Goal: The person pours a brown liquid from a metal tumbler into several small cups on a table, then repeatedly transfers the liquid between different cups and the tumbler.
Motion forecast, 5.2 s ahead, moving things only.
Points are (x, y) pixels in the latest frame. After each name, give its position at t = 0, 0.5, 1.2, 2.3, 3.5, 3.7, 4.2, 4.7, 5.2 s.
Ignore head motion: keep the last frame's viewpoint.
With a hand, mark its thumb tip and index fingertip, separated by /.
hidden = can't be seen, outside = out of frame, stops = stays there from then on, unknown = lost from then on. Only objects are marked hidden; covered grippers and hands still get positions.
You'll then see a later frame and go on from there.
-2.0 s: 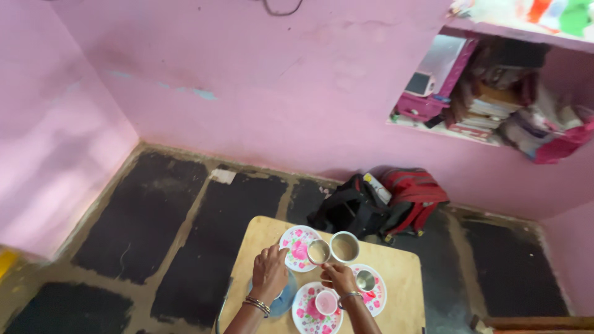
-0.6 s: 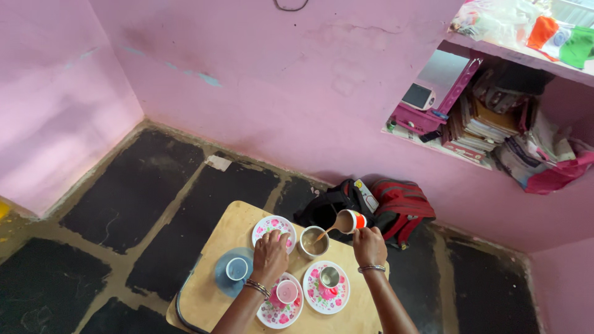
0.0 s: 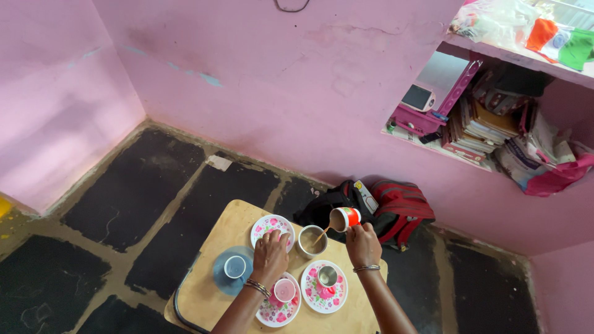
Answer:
red cup with steel lining: (344, 219) (341, 219) (324, 231) (286, 226) stops
left hand: (286, 252)/(287, 234) (286, 253)/(288, 234) (277, 254)/(280, 238) (239, 246)/(240, 228) outside outside outside (153, 322)/(132, 302) (234, 264)/(223, 244)
right hand: (349, 227)/(353, 231) (345, 230)/(349, 232) (332, 236)/(328, 243) (267, 241)/(271, 239) (85, 300)/(81, 281) outside outside (209, 258)/(212, 240) (284, 239)/(290, 228)

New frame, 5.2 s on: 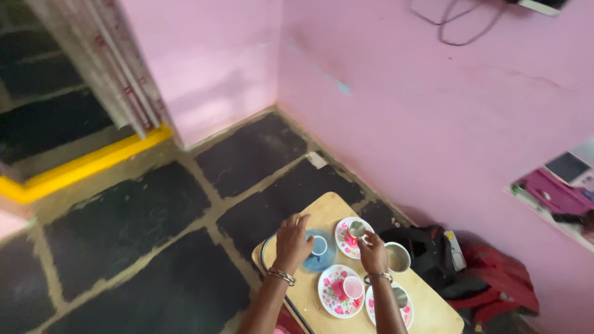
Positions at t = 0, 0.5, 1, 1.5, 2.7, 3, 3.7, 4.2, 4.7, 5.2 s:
large metal tumbler: (396, 257) (396, 257) (396, 257) (396, 257) (396, 257) (396, 257) (396, 257) (396, 265) (396, 262) (413, 267)
left hand: (311, 236)/(308, 215) (335, 247)/(339, 226) (366, 251)/(372, 234) (389, 247)/(398, 235) (400, 239)/(406, 242) (400, 242)/(405, 243) (400, 243)/(408, 241) (393, 249)/(400, 243) (381, 245)/(388, 236) (384, 247)/(390, 239)
right hand: (358, 237)/(365, 230) (388, 259)/(397, 257) (420, 268)/(429, 264) (439, 269)/(443, 263) (417, 265)/(418, 252) (415, 265)/(412, 256) (418, 268)/(415, 263) (415, 260)/(414, 257) (413, 258)/(414, 252) (435, 263)/(436, 257)

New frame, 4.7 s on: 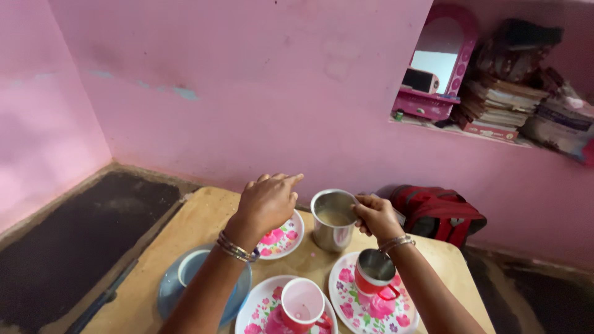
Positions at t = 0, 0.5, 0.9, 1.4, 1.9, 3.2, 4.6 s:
large metal tumbler: (334, 219) (366, 199) (392, 212) (398, 224) (399, 217) (404, 209) (403, 207)
left hand: (294, 195)/(298, 175) (299, 195)/(304, 178) (310, 211)/(317, 194) (319, 220)/(328, 204) (321, 223)/(329, 206) (318, 219)/(328, 202) (317, 218)/(327, 203)
right hand: (355, 205)/(351, 200) (389, 186)/(384, 180) (413, 198)/(404, 186) (418, 216)/(401, 195) (417, 212)/(403, 187) (424, 201)/(413, 177) (424, 197)/(414, 176)

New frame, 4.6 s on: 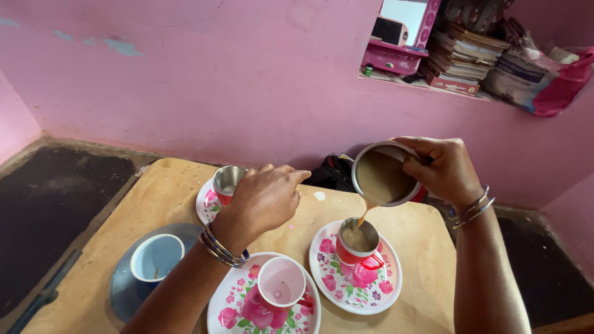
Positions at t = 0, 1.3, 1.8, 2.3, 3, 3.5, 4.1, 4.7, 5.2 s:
large metal tumbler: (387, 173) (382, 175) (340, 191) (321, 212) (319, 204) (317, 201) (316, 197) (312, 197) (311, 203)
left hand: (295, 193)/(305, 174) (290, 189)/(300, 171) (263, 176)/(279, 165) (260, 176)/(280, 163) (262, 174)/(280, 163) (261, 175)/(280, 163) (261, 175)/(278, 161) (257, 173)/(276, 161) (255, 171)/(271, 158)
right hand: (408, 161)/(396, 139) (403, 160)/(394, 142) (365, 175)/(355, 153) (346, 202)/(333, 171) (347, 196)/(336, 164) (346, 193)/(337, 162) (346, 190)/(338, 160) (342, 193)/(335, 161) (338, 192)/(329, 163)

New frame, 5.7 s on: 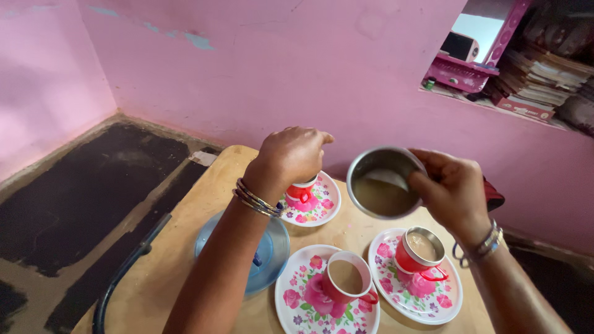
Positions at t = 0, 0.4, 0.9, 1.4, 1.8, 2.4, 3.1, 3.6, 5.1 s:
large metal tumbler: (386, 183) (351, 152) (335, 132) (333, 127) (331, 125) (329, 124) (327, 122) (328, 123) (258, 167)
left hand: (316, 151)/(329, 141) (292, 143)/(305, 133) (294, 145)/(311, 133) (302, 152)/(307, 139) (304, 150)/(298, 141) (295, 152)/(292, 145) (285, 146)/(297, 137) (281, 144)/(295, 132) (211, 174)/(227, 163)
right hand: (413, 175)/(405, 153) (363, 140)/(362, 122) (349, 121)/(343, 105) (346, 116)/(339, 101) (347, 112)/(339, 99) (345, 110)/(338, 98) (343, 109)/(336, 96) (343, 109)/(336, 95) (273, 156)/(258, 134)

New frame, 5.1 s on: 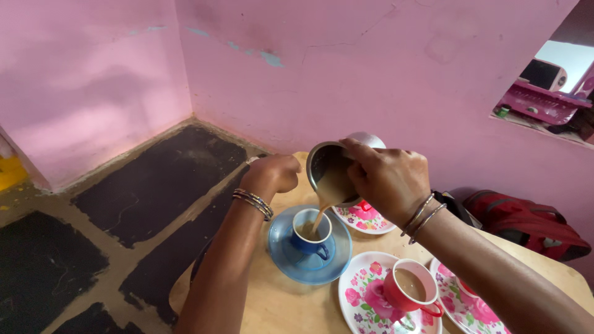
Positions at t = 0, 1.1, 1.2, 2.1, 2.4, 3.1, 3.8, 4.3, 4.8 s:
large metal tumbler: (342, 170) (341, 166) (341, 166) (342, 160) (341, 158) (374, 162) (430, 205) (432, 210) (432, 210)
left hand: (285, 174)/(298, 167) (294, 196)/(309, 192) (294, 196)/(309, 192) (299, 194)/(312, 191) (301, 195)/(314, 192) (300, 175)/(315, 171) (324, 103)/(335, 97) (329, 120)/(338, 115) (344, 125)/(351, 118)
right hand: (357, 162)/(345, 141) (356, 162)/(342, 138) (356, 162)/(342, 138) (352, 166)/(339, 139) (346, 175)/(334, 142) (398, 156)/(396, 131) (457, 194)/(451, 189) (476, 195)/(474, 194) (512, 325)/(512, 296)

